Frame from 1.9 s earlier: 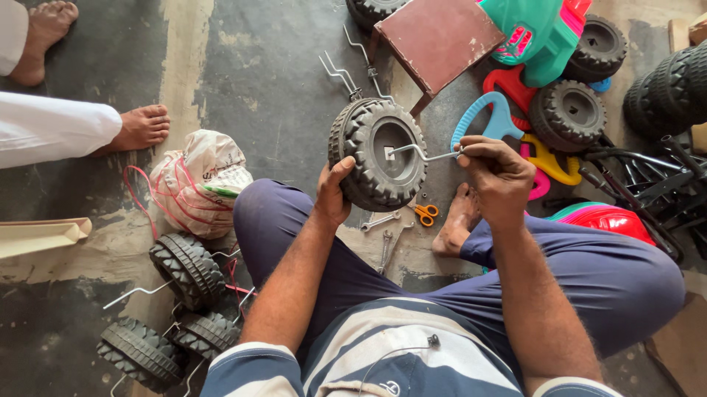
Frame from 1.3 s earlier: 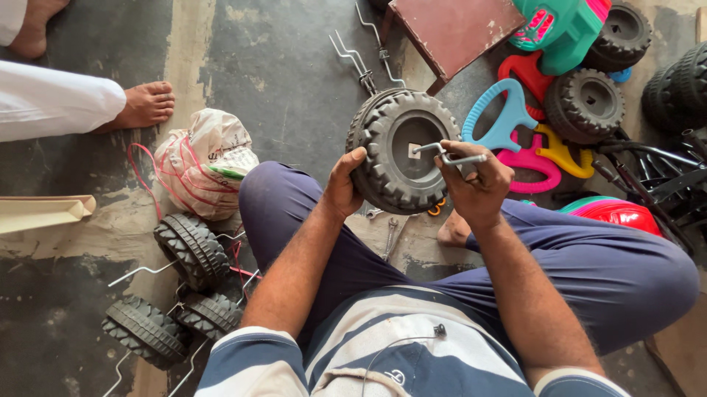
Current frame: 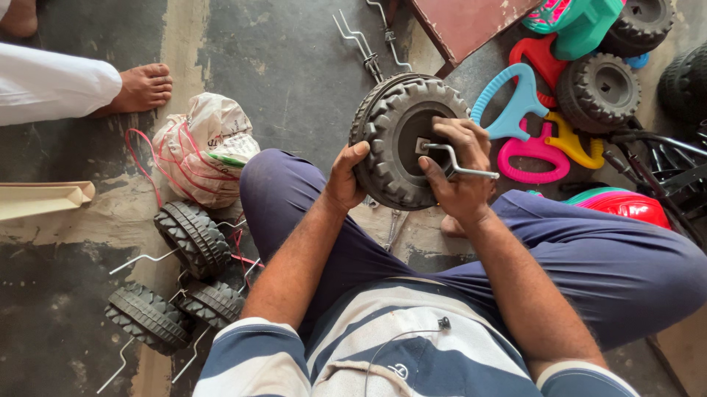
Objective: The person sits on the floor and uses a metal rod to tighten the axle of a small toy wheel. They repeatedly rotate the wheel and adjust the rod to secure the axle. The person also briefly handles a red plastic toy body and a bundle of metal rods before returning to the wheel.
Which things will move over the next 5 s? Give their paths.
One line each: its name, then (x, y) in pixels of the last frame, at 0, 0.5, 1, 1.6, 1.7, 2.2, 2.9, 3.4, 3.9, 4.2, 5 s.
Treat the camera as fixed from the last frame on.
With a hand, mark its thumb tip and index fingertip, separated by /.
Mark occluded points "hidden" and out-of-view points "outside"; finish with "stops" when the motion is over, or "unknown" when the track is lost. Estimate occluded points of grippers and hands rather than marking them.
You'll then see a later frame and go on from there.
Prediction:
black toy wheel with bent metal axle: (411, 142) (412, 145) (358, 138) (239, 202) (238, 206) (253, 194) (249, 191) (251, 185) (252, 187) (248, 190) (259, 191)
small silver wrench: (391, 204) (391, 204) (391, 204) (393, 204) (378, 170) (285, 203) (310, 194) (281, 192) (297, 173) (317, 184) (277, 211)
left hand: (362, 144)/(391, 136) (368, 148)/(394, 135) (333, 160)/(325, 129) (222, 226)/(214, 175) (225, 226)/(218, 177) (252, 203)/(224, 163) (228, 198)/(224, 159) (237, 193)/(227, 163) (237, 202)/(226, 168) (237, 201)/(211, 166) (251, 200)/(226, 164)
right hand: (424, 157)/(444, 134) (420, 151)/(433, 140) (419, 139)/(433, 129) (402, 201)/(398, 194) (403, 175)/(391, 174) (316, 176)/(299, 173) (325, 199)/(329, 208) (315, 167)/(309, 163) (318, 158)/(331, 139) (335, 185)/(345, 187) (305, 178)/(315, 175)

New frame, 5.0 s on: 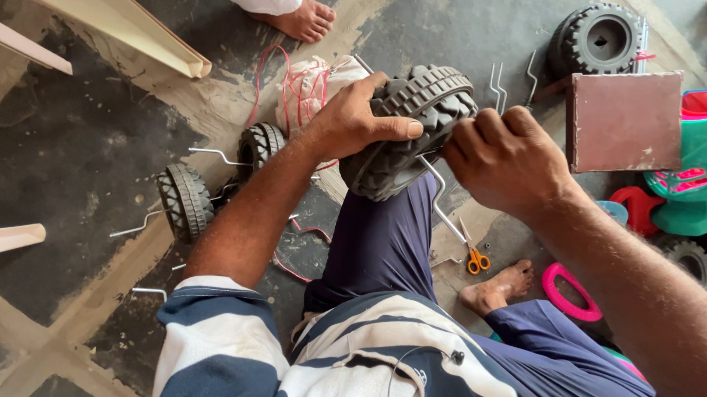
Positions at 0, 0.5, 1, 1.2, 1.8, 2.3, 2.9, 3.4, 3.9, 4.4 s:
black toy wheel with bent metal axle: (410, 132) (406, 124) (408, 124) (421, 126) (425, 120) (416, 121) (424, 122) (426, 127) (430, 117) (437, 122)
small silver wrench: (435, 153) (437, 148) (460, 154) (457, 145) (444, 155) (437, 161) (467, 145) (455, 148) (430, 162) (464, 143)
left hand: (414, 130)/(394, 95) (401, 132)/(394, 95) (400, 112)/(395, 90) (419, 117)/(403, 88) (416, 129)/(402, 91) (407, 106)/(405, 89) (425, 112)/(413, 91) (427, 124)/(416, 96) (414, 109)/(412, 89) (427, 112)/(417, 94)
right hand: (461, 149)/(472, 152) (459, 150)/(479, 153) (473, 165)/(471, 158) (484, 150)/(479, 140) (474, 138)/(509, 139) (451, 185)/(445, 177) (486, 151)/(496, 145) (461, 147)/(493, 149) (435, 172)/(427, 187) (465, 148)/(495, 142)

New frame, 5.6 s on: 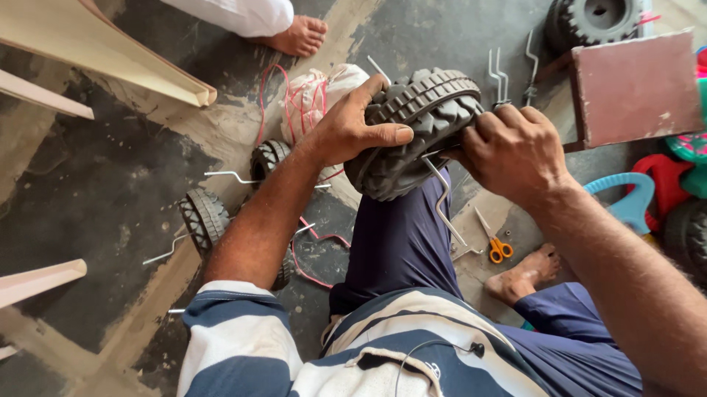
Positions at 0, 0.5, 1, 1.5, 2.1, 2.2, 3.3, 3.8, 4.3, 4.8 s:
black toy wheel with bent metal axle: (413, 133) (410, 131) (417, 131) (420, 128) (384, 114) (390, 112) (362, 137) (369, 137) stops
small silver wrench: (440, 152) (422, 166) (444, 149) (446, 151) (459, 208) (428, 226) hidden hidden hidden hidden
left hand: (407, 136)/(393, 107) (390, 130)/(386, 102) (409, 127)/(400, 102) (399, 130)/(394, 101) (352, 106)/(349, 87) (361, 110)/(354, 85) (323, 133)/(329, 111) (329, 129)/(336, 104) stops
right hand: (445, 152)/(476, 143) (433, 165)/(428, 177) (454, 150)/(478, 146) (441, 147)/(470, 146) (461, 218)/(462, 217) (442, 229)/(447, 229) (453, 183)/(460, 169) (448, 192)/(461, 177) (453, 181)/(466, 170) (450, 185)/(464, 170)

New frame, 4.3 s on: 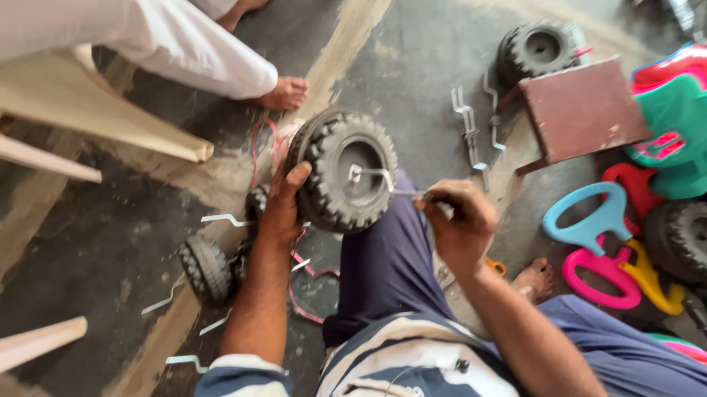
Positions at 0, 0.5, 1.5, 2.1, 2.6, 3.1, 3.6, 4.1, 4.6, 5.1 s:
black toy wheel with bent metal axle: (342, 171) (343, 167) (352, 167) (353, 167) (355, 165) (353, 159) (367, 160) (365, 175) (364, 175) (366, 166)
small silver wrench: hidden hidden hidden hidden hidden hidden hidden (417, 190) (392, 188) (398, 190)
left hand: (303, 167)/(308, 143) (303, 166)/(310, 145) (324, 172)/(320, 143) (326, 173)/(327, 149) (327, 173)/(322, 144) (319, 166)/(302, 133) (364, 177)/(330, 118) (369, 158)/(351, 118) (369, 160)/(353, 119) (362, 154)/(350, 118)
right hand: (425, 203)/(434, 192) (421, 207)/(432, 192) (379, 186)/(397, 157) (380, 198)/(403, 166) (375, 193)/(387, 167) (401, 181)/(412, 165) (404, 273)/(400, 265) (433, 188)/(437, 181) (410, 185)/(413, 180) (407, 190)/(410, 190)

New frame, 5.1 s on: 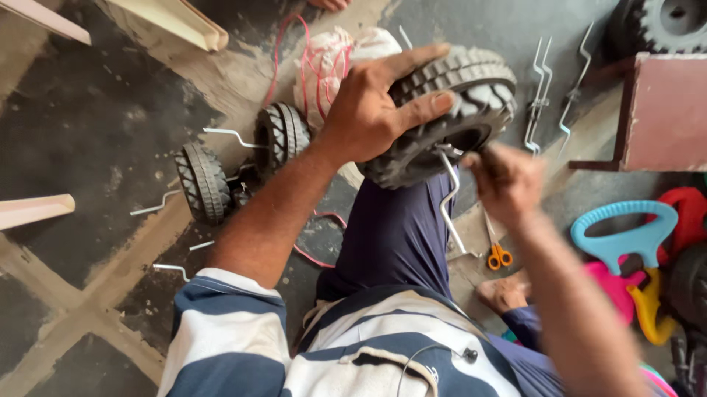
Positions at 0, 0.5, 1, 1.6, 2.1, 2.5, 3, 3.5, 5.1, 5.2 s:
black toy wheel with bent metal axle: (440, 116) (435, 127) (436, 137) (437, 133) (215, 122) (118, 233) (161, 226) (133, 239) hidden hidden
small silver wrench: (458, 153) (485, 158) (454, 163) (457, 158) (443, 211) (437, 234) (433, 250) (405, 262) stops
black toy wheel without axle: (663, 22) (663, 22) (663, 22) (663, 22) hidden hidden hidden hidden hidden (541, 59)
left hand: (443, 99)/(437, 50) (444, 94)/(434, 54) (448, 114)/(440, 66) (434, 107)/(434, 70) (274, 134)/(224, 65) (162, 226)/(134, 197) (190, 215)/(162, 188) (144, 193)/(125, 191) (413, 191)/(391, 134) (418, 178)/(397, 124)
right hand: (467, 156)/(469, 156) (484, 164)/(502, 168) (461, 156)/(489, 149) (455, 151)/(487, 159) unknown

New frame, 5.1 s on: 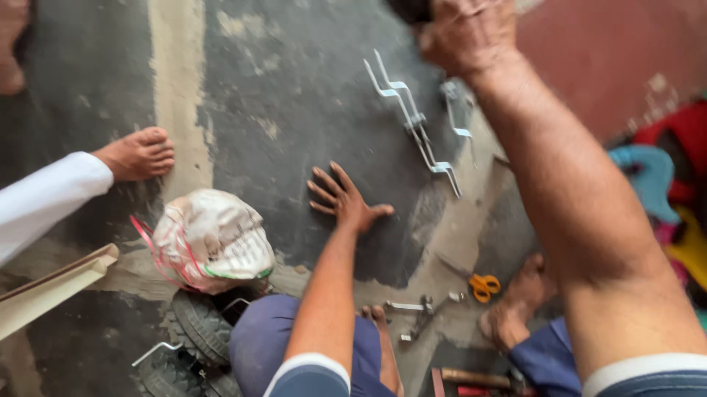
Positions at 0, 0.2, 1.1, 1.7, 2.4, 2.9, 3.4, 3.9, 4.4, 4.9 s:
black toy wheel without axle: hidden (381, 89) (444, 315) stops
bent metal axle rod: (453, 95) hidden hidden hidden hidden hidden (468, 120) (452, 173) (515, 256) (430, 384)
left hand: (392, 212)/(328, 168) (388, 197)/(327, 152) outside outside outside outside outside outside/(401, 382) (468, 393)/(442, 334) (428, 372)/(422, 355)

